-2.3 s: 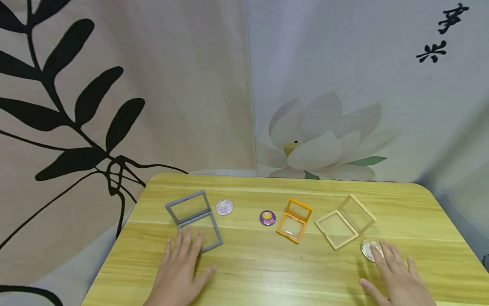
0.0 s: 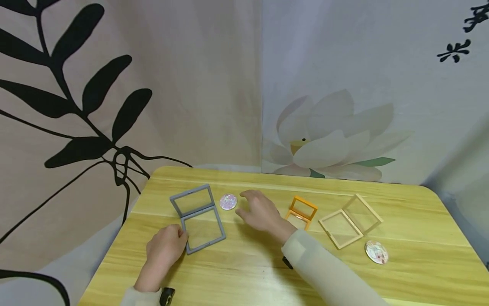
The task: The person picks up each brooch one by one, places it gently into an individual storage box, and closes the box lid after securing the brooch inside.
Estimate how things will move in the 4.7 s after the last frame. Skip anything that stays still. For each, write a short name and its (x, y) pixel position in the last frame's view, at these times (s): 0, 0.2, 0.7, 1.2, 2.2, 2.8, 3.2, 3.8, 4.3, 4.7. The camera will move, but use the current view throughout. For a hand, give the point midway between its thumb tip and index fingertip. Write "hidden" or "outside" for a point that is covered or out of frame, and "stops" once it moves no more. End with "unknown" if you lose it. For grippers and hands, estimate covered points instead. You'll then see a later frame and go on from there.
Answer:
pale lilac round brooch: (228, 201) (228, 201) (227, 203) (228, 203) (218, 207) (211, 215) (208, 219) (206, 225) stops
right hand: (234, 202) (228, 204) (221, 206) (222, 206) (213, 210) (205, 217) (202, 223) (201, 228) stops

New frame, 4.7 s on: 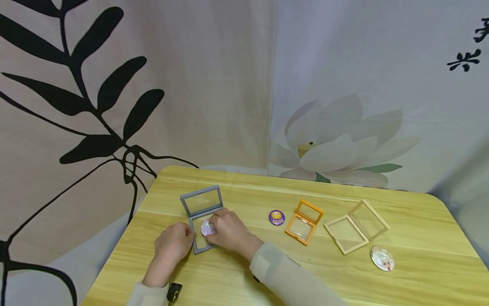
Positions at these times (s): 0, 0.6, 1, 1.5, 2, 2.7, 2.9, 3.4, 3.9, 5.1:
right hand: (204, 230) (203, 230) (206, 205) (209, 190) (211, 188) (214, 196) (214, 199) (216, 208) (219, 216) (224, 235)

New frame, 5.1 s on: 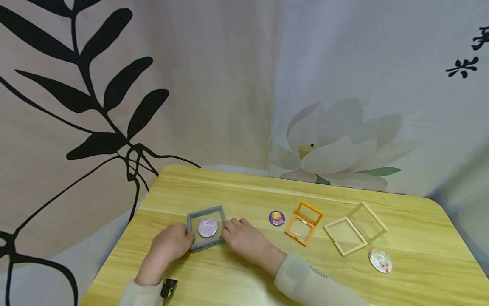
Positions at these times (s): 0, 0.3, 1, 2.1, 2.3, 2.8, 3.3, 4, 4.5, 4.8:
left hand: (186, 238) (186, 240) (186, 240) (203, 216) (213, 212) (244, 213) (275, 229) (282, 231) (281, 238) (281, 240)
right hand: (224, 234) (223, 236) (225, 236) (253, 214) (271, 213) (302, 226) (311, 237) (310, 239) (307, 242) (306, 242)

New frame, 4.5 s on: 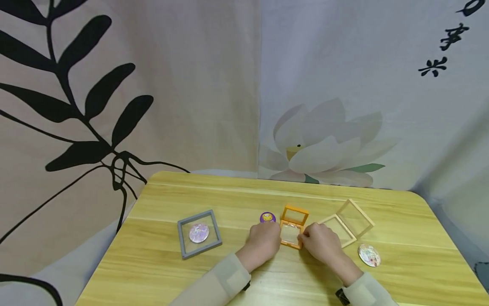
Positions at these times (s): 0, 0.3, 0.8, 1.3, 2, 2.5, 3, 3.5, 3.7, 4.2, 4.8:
purple and yellow round brooch: (267, 219) (267, 219) (267, 219) (268, 219) (268, 220) (267, 220) (266, 216) (274, 217) (280, 221) (291, 228) (290, 233)
left hand: (272, 239) (272, 241) (270, 236) (268, 218) (265, 224) (263, 227) (261, 223) (270, 222) (276, 225) (285, 233) (286, 238)

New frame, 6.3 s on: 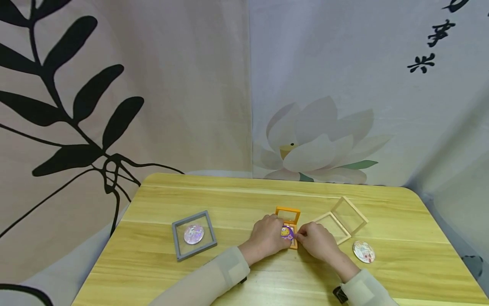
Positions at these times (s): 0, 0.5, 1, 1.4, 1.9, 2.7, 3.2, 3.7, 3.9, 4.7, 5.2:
left hand: (281, 237) (274, 227) (262, 236) (264, 237) (267, 230) (275, 208) (274, 218) (274, 225) (274, 228) (274, 240) (272, 241)

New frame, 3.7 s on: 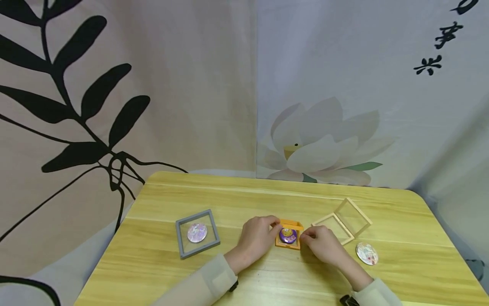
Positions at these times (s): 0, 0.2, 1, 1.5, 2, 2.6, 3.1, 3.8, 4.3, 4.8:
cream hinged display box: (342, 224) (342, 224) (342, 224) (342, 224) (342, 224) (342, 224) (342, 224) (342, 225) (342, 230) (342, 236)
left hand: (277, 225) (277, 228) (277, 240) (275, 241) (269, 245) (269, 244) (268, 244) (272, 243) (294, 233) (308, 241)
right hand: (297, 238) (299, 237) (296, 243) (296, 245) (296, 246) (301, 241) (328, 240) (341, 247) (345, 252) (347, 256)

